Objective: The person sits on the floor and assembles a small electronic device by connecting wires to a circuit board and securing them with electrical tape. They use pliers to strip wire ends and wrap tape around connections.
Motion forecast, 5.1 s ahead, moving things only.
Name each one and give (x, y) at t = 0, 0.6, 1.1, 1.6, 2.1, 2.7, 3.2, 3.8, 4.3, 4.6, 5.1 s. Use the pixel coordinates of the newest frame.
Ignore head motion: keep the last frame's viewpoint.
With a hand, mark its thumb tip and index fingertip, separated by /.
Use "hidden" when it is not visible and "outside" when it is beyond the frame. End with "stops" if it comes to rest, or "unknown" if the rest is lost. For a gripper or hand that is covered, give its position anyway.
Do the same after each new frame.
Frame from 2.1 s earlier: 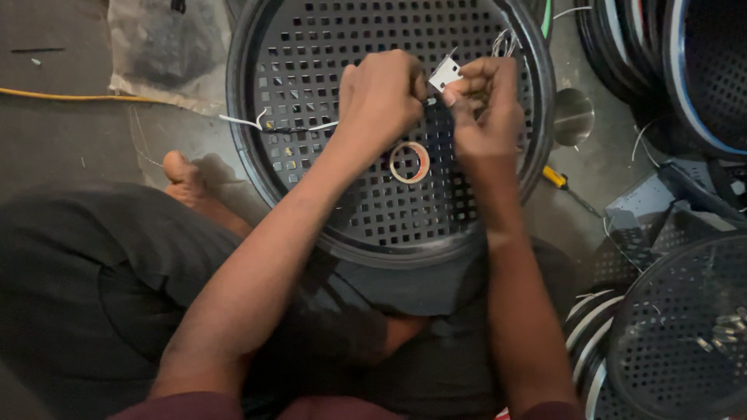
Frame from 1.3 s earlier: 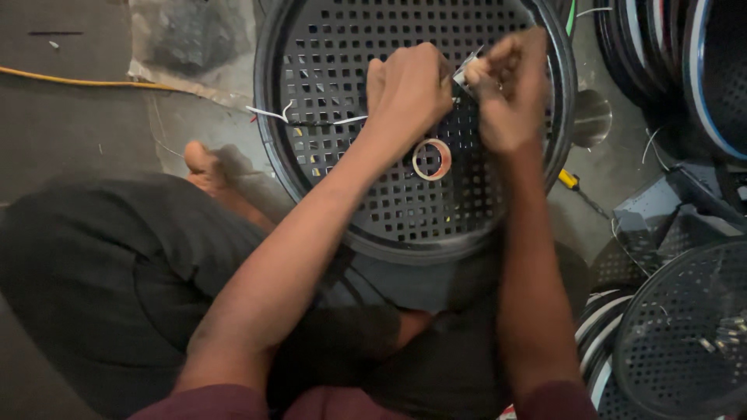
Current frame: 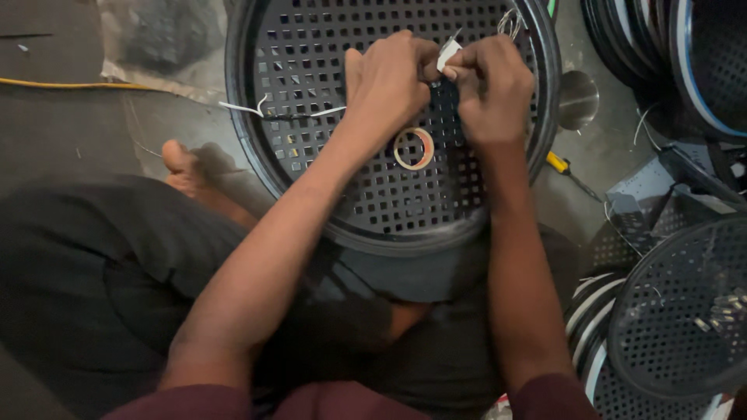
small white perforated board: (449, 54) (447, 54) (442, 44) (456, 48) (469, 40) (458, 50) (460, 56) (456, 48) (454, 47) (455, 57) (492, 80)
white wire with black joints: (331, 111) (322, 105) (323, 110) (357, 114) (386, 134) (384, 166) stops
translucent plastic bag of ties: (163, 40) (163, 40) (163, 40) (163, 40) (163, 40) (163, 40) (125, 0) outside (146, 8) (153, 12) outside
left hand: (418, 80)/(432, 70) (423, 75)/(428, 71) (423, 65)/(422, 67) (423, 74)/(429, 72) (431, 80)/(439, 68) outside outside outside outside outside outside
right hand: (455, 68)/(462, 63) (457, 70)/(462, 68) (452, 56)/(453, 49) (457, 79)/(455, 64) (461, 66)/(464, 51) (474, 48)/(481, 52) (495, 38)/(499, 42) (484, 36)/(487, 41) (483, 35)/(483, 42) (484, 44)/(483, 49) (504, 77)/(505, 75)

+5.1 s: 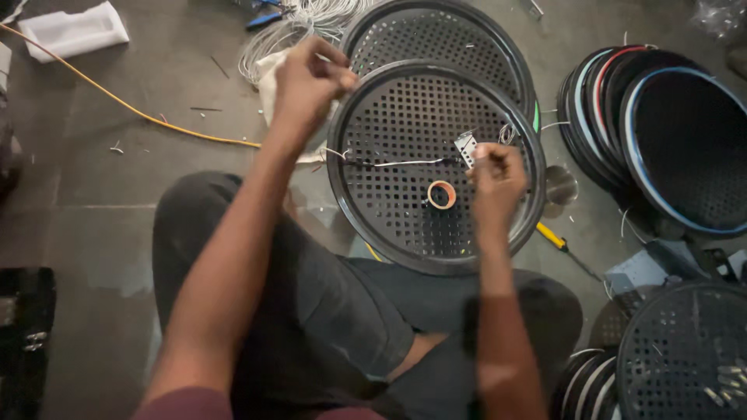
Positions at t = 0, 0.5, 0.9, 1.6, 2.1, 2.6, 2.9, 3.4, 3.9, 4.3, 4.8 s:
round black perforated grille: (435, 167) (435, 167) (435, 167) (428, 148) (436, 138) stops
small white perforated board: (467, 148) (513, 198) stops
orange tape roll: (441, 195) hidden hidden (434, 180) (456, 187) (459, 187) (458, 187) (457, 188) (455, 190) (455, 191) (463, 193)
thin black tie: (333, 62) (380, 107) (415, 139) hidden hidden (454, 165) (458, 162) hidden hidden hidden hidden
left hand: (344, 80)/(340, 64) (404, 145)/(408, 122) (400, 141)/(410, 117) (334, 91)/(332, 117) (380, 131)/(394, 136) (375, 133)/(394, 143) (378, 131)/(397, 140) (375, 131)/(394, 139) (379, 130)/(397, 136) (393, 126)/(411, 132) (388, 127)/(405, 131)
right hand: (476, 151)/(478, 151) (417, 159)/(410, 163) (413, 156)/(410, 154) (435, 165)/(437, 162) (460, 176)/(466, 174) (464, 171)/(469, 169) (463, 169)/(469, 167) (456, 170)/(460, 169) (455, 174)/(460, 171) (443, 173)/(445, 170) (453, 173)/(455, 172)

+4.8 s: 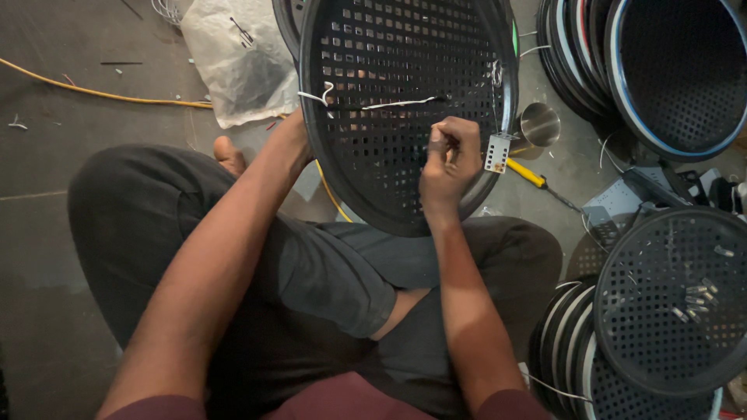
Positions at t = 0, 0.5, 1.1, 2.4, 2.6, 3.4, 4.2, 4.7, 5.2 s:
round black perforated grille: (409, 89) (407, 89) (408, 93) (403, 118) stops
orange tape roll: (448, 153) (442, 154) hidden (412, 107) stops
white wire with black joints: (388, 104) (388, 104) (388, 104) (404, 112) (401, 112) (408, 113) (406, 113) (403, 113) (395, 122)
left hand: (354, 76)/(375, 79) (354, 73)/(380, 79) (324, 72)/(331, 76) (395, 109)/(389, 72) (387, 98)/(390, 69) (404, 113)/(404, 87) (406, 114)/(406, 89) (393, 118)/(396, 104) (383, 113)/(385, 95)
right hand: (436, 130)/(439, 130) (426, 130)/(431, 130) (412, 130)/(412, 124) (404, 117)/(411, 109) (408, 114)/(414, 106) (413, 117)/(418, 113) (407, 119)/(412, 114) (415, 118)/(412, 110) (405, 111)/(405, 106)

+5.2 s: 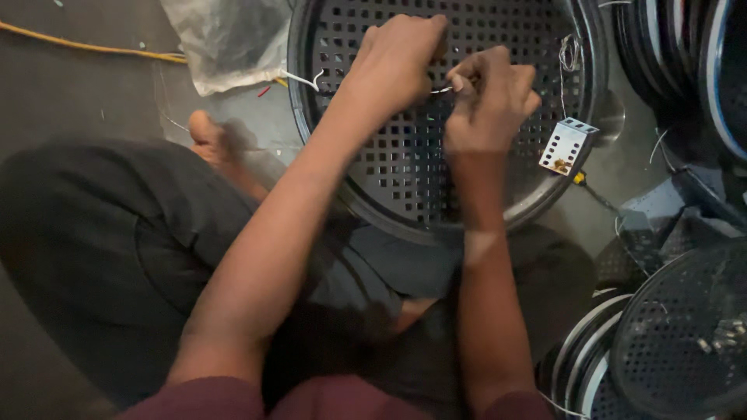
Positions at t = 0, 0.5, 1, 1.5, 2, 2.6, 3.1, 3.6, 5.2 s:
white wire with black joints: (440, 90) (452, 90) (441, 90) (440, 92) (432, 96) (439, 91) (442, 94) (475, 89) (448, 104)
left hand: (423, 68)/(432, 43) (438, 78)/(440, 68) (419, 79)/(422, 67) (421, 80)/(423, 63) (429, 55)/(426, 42) (435, 59)/(432, 41) (436, 72)/(430, 53) (450, 109)/(450, 79) unknown
right hand: (459, 81)/(463, 75) (469, 91)/(467, 82) (466, 80)/(468, 82) (444, 114)/(459, 84) (455, 101)/(455, 91) (460, 95)/(458, 85) (467, 80)/(469, 70) (508, 83)/(512, 77) (588, 76)/(571, 77)

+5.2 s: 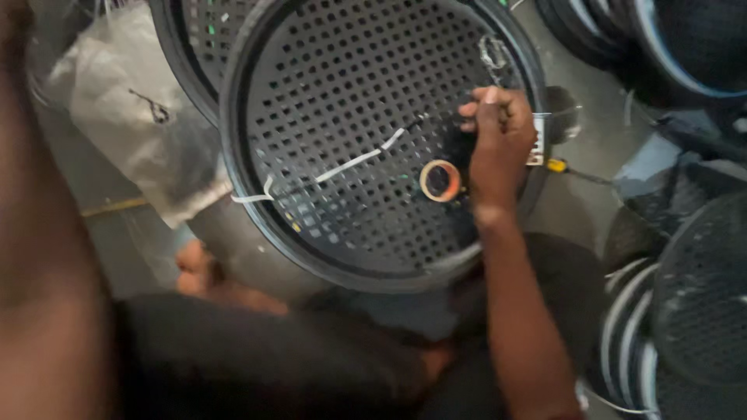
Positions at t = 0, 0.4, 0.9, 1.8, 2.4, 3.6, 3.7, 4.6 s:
white wire with black joints: (348, 166) (348, 166) (348, 166) (311, 169) (319, 166) (327, 166) stops
blue-handled pliers: hidden (384, 38) (494, 120) (460, 121) (460, 119) (461, 98) stops
right hand: (493, 90)/(480, 95) (499, 114)/(476, 80) (531, 98)/(493, 73) (440, 130)/(464, 105) (437, 125)/(469, 117) (463, 117)/(483, 87) (467, 115)/(487, 84) (474, 117)/(483, 78)

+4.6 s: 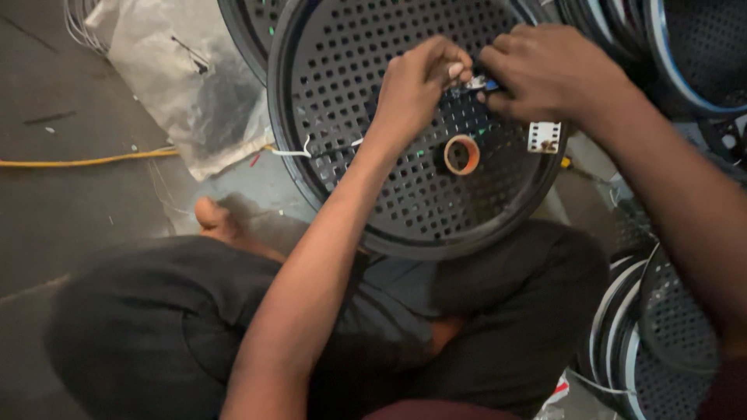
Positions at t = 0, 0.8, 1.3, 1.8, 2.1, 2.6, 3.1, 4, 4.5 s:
white wire with black joints: (356, 144) (356, 143) (310, 160) (390, 137) stops
blue-handled pliers: (483, 84) (483, 84) (482, 106) (459, 118) (455, 118) (454, 120) (453, 118) (451, 122) (458, 115)
left hand: (456, 63)/(464, 63) (454, 55)/(462, 56) (450, 121)/(455, 112) (428, 92)/(434, 98) (432, 81)/(432, 89) (429, 84)/(432, 91) (428, 81)/(431, 89) stops
right hand: (492, 104)/(502, 67) (484, 102)/(497, 64) (486, 120)/(500, 92) (465, 122)/(479, 102) (453, 129)/(459, 92) (451, 132)/(457, 94) (449, 138)/(458, 97) (436, 149)/(466, 105) (435, 134)/(470, 126)

